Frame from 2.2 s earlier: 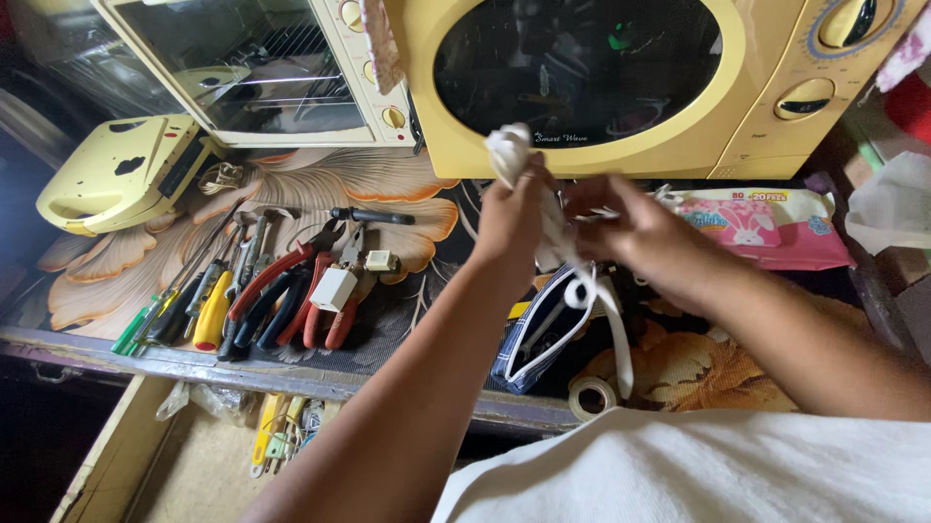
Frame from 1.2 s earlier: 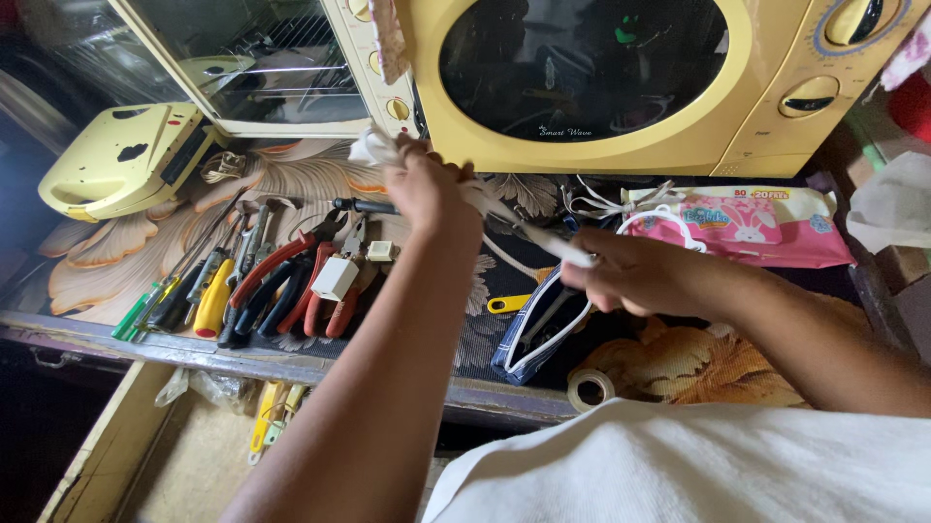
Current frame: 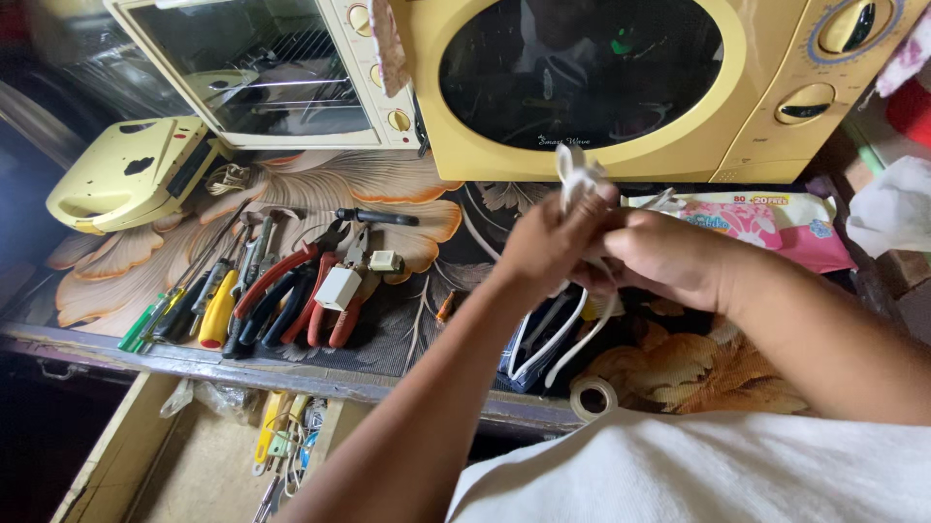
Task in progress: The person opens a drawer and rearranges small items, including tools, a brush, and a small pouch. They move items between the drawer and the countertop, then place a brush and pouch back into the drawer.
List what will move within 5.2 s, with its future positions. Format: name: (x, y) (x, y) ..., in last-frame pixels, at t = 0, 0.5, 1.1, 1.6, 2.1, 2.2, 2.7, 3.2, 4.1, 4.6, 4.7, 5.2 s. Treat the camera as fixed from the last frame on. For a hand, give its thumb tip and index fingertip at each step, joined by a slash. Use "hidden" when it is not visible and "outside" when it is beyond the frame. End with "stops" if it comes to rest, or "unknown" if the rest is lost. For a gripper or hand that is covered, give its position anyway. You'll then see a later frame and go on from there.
white flat cord: (582, 203) (604, 219) (579, 194) (536, 266) (555, 268) (554, 269) (672, 222) (556, 230) (559, 251) stops
left hand: (593, 190)/(593, 223) (623, 194)/(607, 246) (618, 204)/(590, 221) (546, 184)/(556, 265) (584, 207)/(581, 238) (596, 237)/(586, 246) (631, 234)/(635, 260) (540, 237)/(533, 250) (538, 258)/(544, 236) (540, 261)/(537, 231) (541, 253)/(533, 233) (540, 247)/(531, 224)
right hand: (582, 246)/(564, 253) (605, 239)/(590, 246) (588, 241)/(580, 253) (564, 251)/(552, 255) (581, 239)/(573, 236) (570, 215)/(567, 226) (627, 184)/(604, 215) (573, 233)/(568, 237) (548, 231)/(552, 250) (562, 230)/(556, 242) (570, 221)/(569, 236) (561, 227)/(555, 230)

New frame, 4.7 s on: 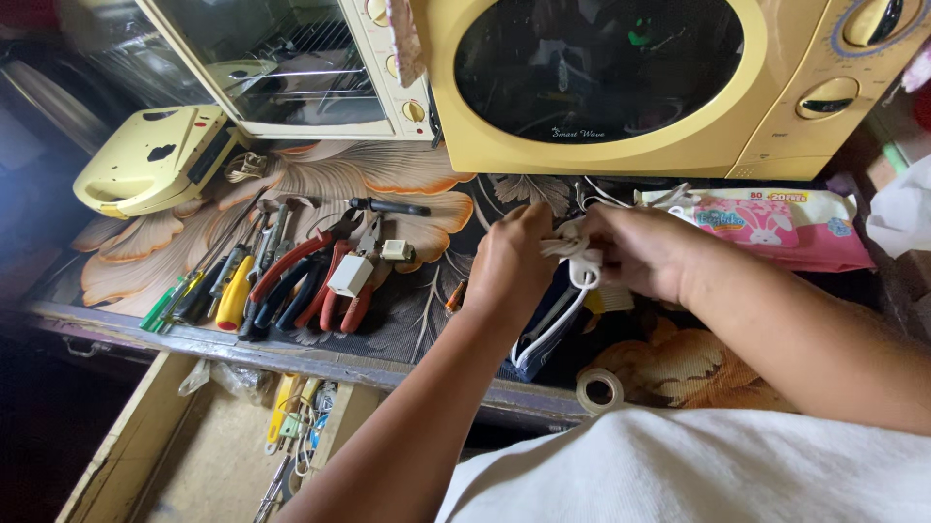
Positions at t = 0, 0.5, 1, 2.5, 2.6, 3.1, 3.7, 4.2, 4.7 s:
white flat cord: (570, 247) (567, 246) (586, 250) (567, 252) (563, 257) (577, 253) (560, 271) (556, 270) (465, 275)
left hand: (550, 251)/(543, 231) (549, 245)/(541, 221) (578, 248)/(565, 225) (555, 188)/(552, 206) (548, 186)/(552, 196) (563, 170)/(558, 184) (550, 148)/(542, 169) (524, 166)/(529, 183) (473, 285)/(488, 296)
right hand: (581, 219)/(579, 235) (571, 225)/(565, 228) (582, 208)/(573, 220) (578, 243)/(586, 251) (579, 247)/(586, 257) (589, 211)/(585, 251) (568, 248)/(563, 275) (570, 249)/(578, 274) (480, 272)/(473, 282)

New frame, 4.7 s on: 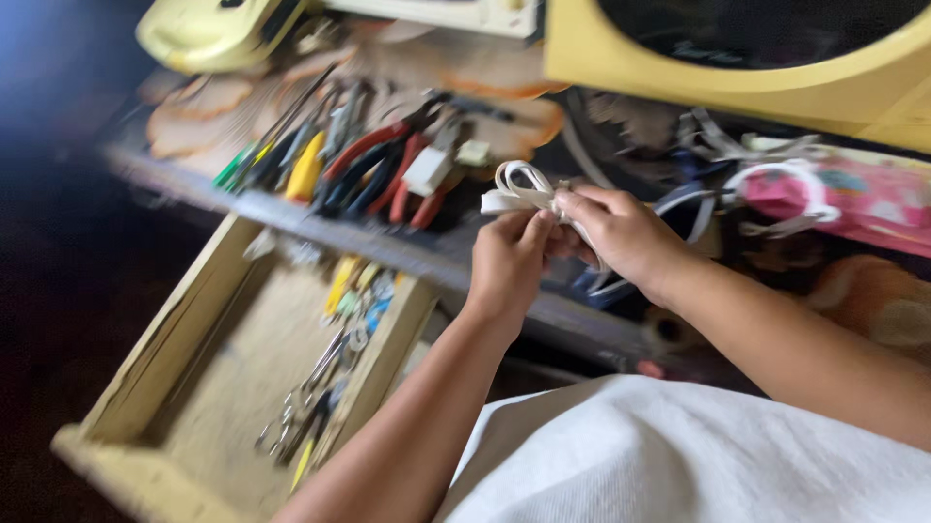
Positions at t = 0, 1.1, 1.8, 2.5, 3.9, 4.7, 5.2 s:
white flat cord: (541, 200) (415, 219) (420, 222) (423, 206) (430, 217) (423, 206) (408, 257)
left hand: (549, 212)/(561, 227) (414, 223)/(414, 234) (419, 217)/(404, 234) (424, 221)/(422, 219) (418, 233)/(423, 229) (432, 235)/(418, 229) (403, 241)/(401, 275)
right hand: (561, 199)/(547, 209) (418, 218)/(438, 209) (430, 217)/(414, 187) (430, 229)/(409, 192) (431, 225)/(444, 192) (432, 225)/(440, 226) (414, 267)/(422, 269)

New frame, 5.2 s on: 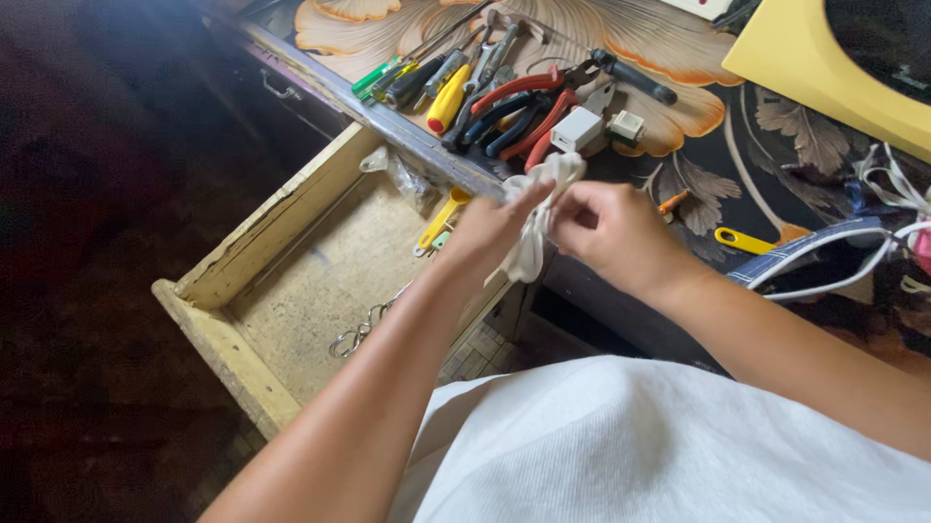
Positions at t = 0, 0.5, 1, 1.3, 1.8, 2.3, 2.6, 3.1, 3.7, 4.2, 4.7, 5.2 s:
white flat cord: (538, 211) (526, 222) (535, 221) (518, 243) (456, 209) (484, 252) (485, 260) (483, 265) (485, 237) (507, 248) (475, 253) (424, 298)
left hand: (537, 194)/(515, 227) (547, 203)/(535, 242) (535, 203)/(537, 225) (520, 190)/(541, 229) (449, 213)/(469, 230) (479, 215)/(503, 227) (483, 238)/(500, 250) (489, 233)/(509, 247) (502, 230)/(509, 225) (510, 253)/(499, 242) (491, 252)/(479, 245) (414, 329)/(408, 321)
right hand: (551, 221)/(554, 226) (545, 221)/(531, 226) (537, 215)/(543, 217) (533, 232)/(516, 232) (560, 198)/(568, 215) (483, 243)/(491, 247) (490, 247)/(498, 265) (491, 259)/(478, 255) (505, 224)/(531, 242) (496, 250)/(504, 257) (494, 235)/(511, 260) (491, 282)/(501, 304)

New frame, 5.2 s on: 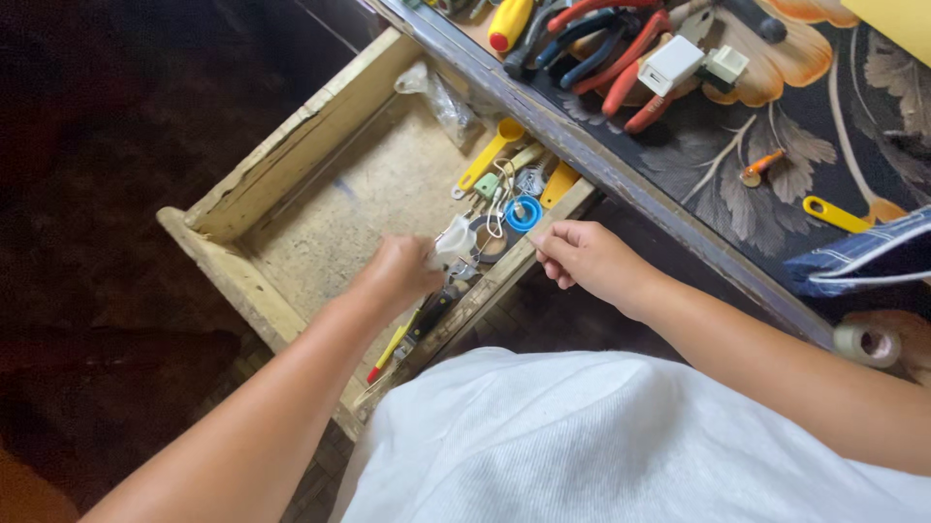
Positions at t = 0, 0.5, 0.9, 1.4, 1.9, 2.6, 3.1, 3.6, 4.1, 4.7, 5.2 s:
white flat cord: (451, 244) (430, 218) (454, 134) (462, 111) (478, 137) (462, 152) (469, 143) stops
blue zippered pouch: (867, 257) (867, 257) (867, 257) (867, 257) (867, 257) (867, 257) (867, 257) (867, 257) (867, 257) (867, 257) outside
yellow brush with white bristles: (842, 219) (842, 219) (842, 219) (842, 219) (842, 219) (842, 219) (842, 219) (842, 219) (842, 219) (842, 219) (893, 249)
left hand: (439, 277)/(432, 267) (424, 246)/(417, 218) (446, 161)/(439, 125) (461, 104)/(461, 86) (461, 148)/(466, 131) (470, 116)/(463, 102) (466, 159)/(437, 109) (467, 151)/(449, 105) (458, 158)/(463, 121) (738, 202)/(763, 183) (832, 240)/(849, 217)
right hand: (537, 239)/(545, 264) (540, 241)/(544, 266) (531, 230)/(530, 250) (551, 239)/(544, 253) (554, 234)/(548, 249) (561, 237)/(556, 252) (563, 240)/(557, 255) (563, 244)/(557, 257) (580, 240)/(571, 254) (856, 241)/(911, 218) outside

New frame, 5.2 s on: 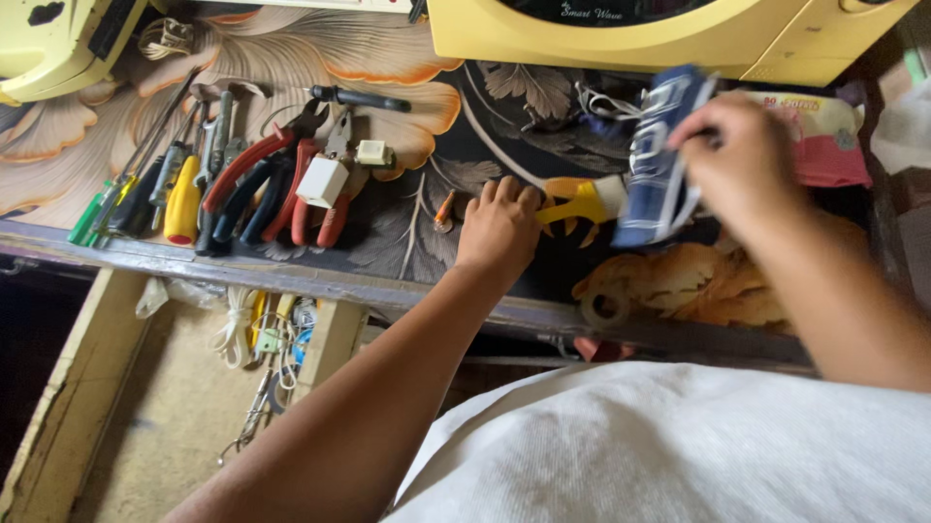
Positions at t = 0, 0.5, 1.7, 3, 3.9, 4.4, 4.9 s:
blue zippered pouch: (662, 157) (658, 187) (600, 195) stops
yellow brush with white bristles: (579, 205) (523, 190) (530, 178) (513, 220) stops
white plastic ring with black cable: hidden hidden (632, 123) (708, 57) (656, 197) (689, 105) (389, 196)
gray bundled cable: hidden hidden hidden (512, 78) (494, 129) (517, 132) (381, 215)
left hand: (537, 224)/(535, 200) (529, 233)/(504, 205) (585, 192)/(572, 208) (573, 116)/(554, 99) (531, 171)/(528, 168) (569, 173)/(568, 159) (399, 186)/(417, 182)
right hand: (686, 145)/(678, 149) (672, 157)/(662, 165) (637, 143)/(641, 104) (739, 67)/(729, 56) (664, 200)/(676, 168) (721, 79)/(702, 86) (396, 169)/(380, 167)

